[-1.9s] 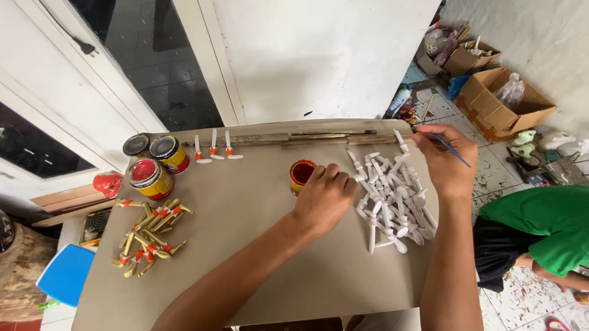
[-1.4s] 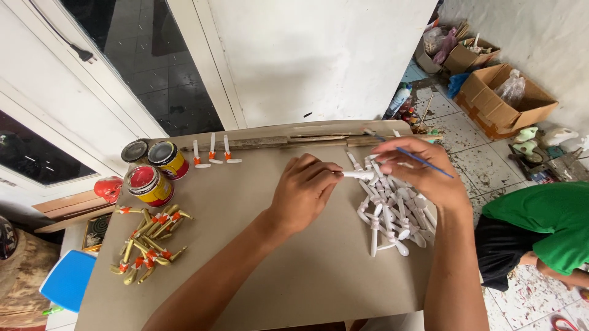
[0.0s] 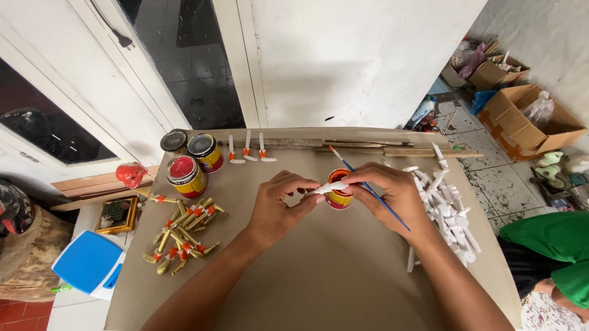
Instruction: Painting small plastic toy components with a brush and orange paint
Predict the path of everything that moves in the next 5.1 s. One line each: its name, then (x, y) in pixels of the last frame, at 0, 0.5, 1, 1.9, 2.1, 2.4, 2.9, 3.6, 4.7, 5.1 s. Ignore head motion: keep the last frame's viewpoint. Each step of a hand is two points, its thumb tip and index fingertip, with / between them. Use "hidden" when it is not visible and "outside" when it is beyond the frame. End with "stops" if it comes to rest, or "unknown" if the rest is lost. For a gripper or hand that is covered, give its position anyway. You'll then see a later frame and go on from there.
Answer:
thin blue paintbrush: (369, 188) (371, 191) (366, 192) (365, 193) (387, 179) (420, 173) (408, 169) (394, 163) (360, 175) (358, 177)
white plastic toy leg: (329, 188) (329, 185) (321, 190) (323, 189) (314, 184) (314, 185) (313, 184) (312, 179) (313, 175) (307, 169)
left hand: (321, 195)/(320, 187) (315, 193)/(319, 182) (314, 193)/(314, 186) (314, 194)/(315, 193) (308, 189)/(307, 188) (309, 192)/(312, 183) (311, 192)/(313, 181) (309, 191)/(311, 180) (309, 185)/(306, 176) (300, 177)/(302, 167)
right hand: (346, 188)/(344, 180) (345, 184)/(345, 176) (342, 186)/(341, 179) (344, 186)/(341, 182) (370, 170)/(364, 163) (391, 166)/(384, 167) (382, 162)/(378, 170) (372, 165)/(378, 162) (352, 181)/(349, 176) (351, 181)/(349, 178)

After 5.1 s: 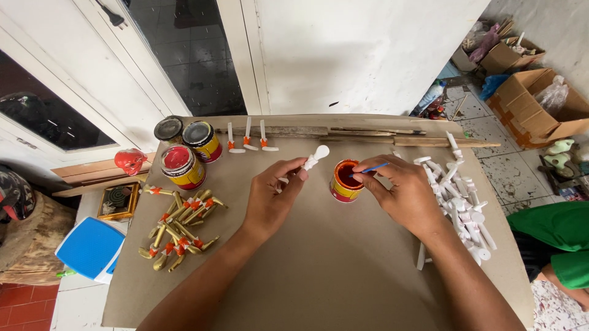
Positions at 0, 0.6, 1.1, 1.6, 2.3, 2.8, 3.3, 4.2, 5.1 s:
thin blue paintbrush: (367, 171) (366, 168) (376, 165) (392, 156) (386, 162) (383, 166) (382, 163) (393, 164) (419, 185)
white plastic toy leg: (312, 161) (313, 166) (312, 166) (312, 166) (312, 167) (313, 167) (313, 168) (313, 168) (317, 175)
left hand: (304, 170)/(306, 159) (306, 175)/(306, 167) (306, 175)/(305, 168) (305, 175)/(306, 167) (305, 175)/(306, 167) (307, 176)/(306, 169) (306, 176)/(307, 169) (307, 177)/(307, 169) (319, 189)/(317, 178)
right hand: (360, 175)/(358, 172) (359, 173)/(355, 167) (369, 166)/(369, 165) (384, 155)/(382, 152) (381, 160)/(375, 154) (377, 162)/(373, 159) (381, 163)/(371, 147) (387, 163)/(388, 161) (372, 194)/(388, 189)

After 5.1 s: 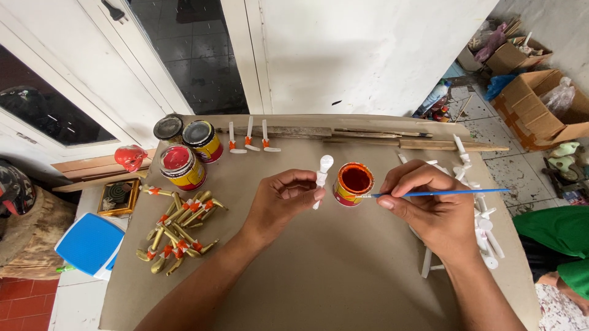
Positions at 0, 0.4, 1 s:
thin blue paintbrush: (429, 193) (427, 206) (420, 217)
right hand: (380, 201)/(396, 197) (382, 206)/(394, 202) (371, 211)/(387, 207)

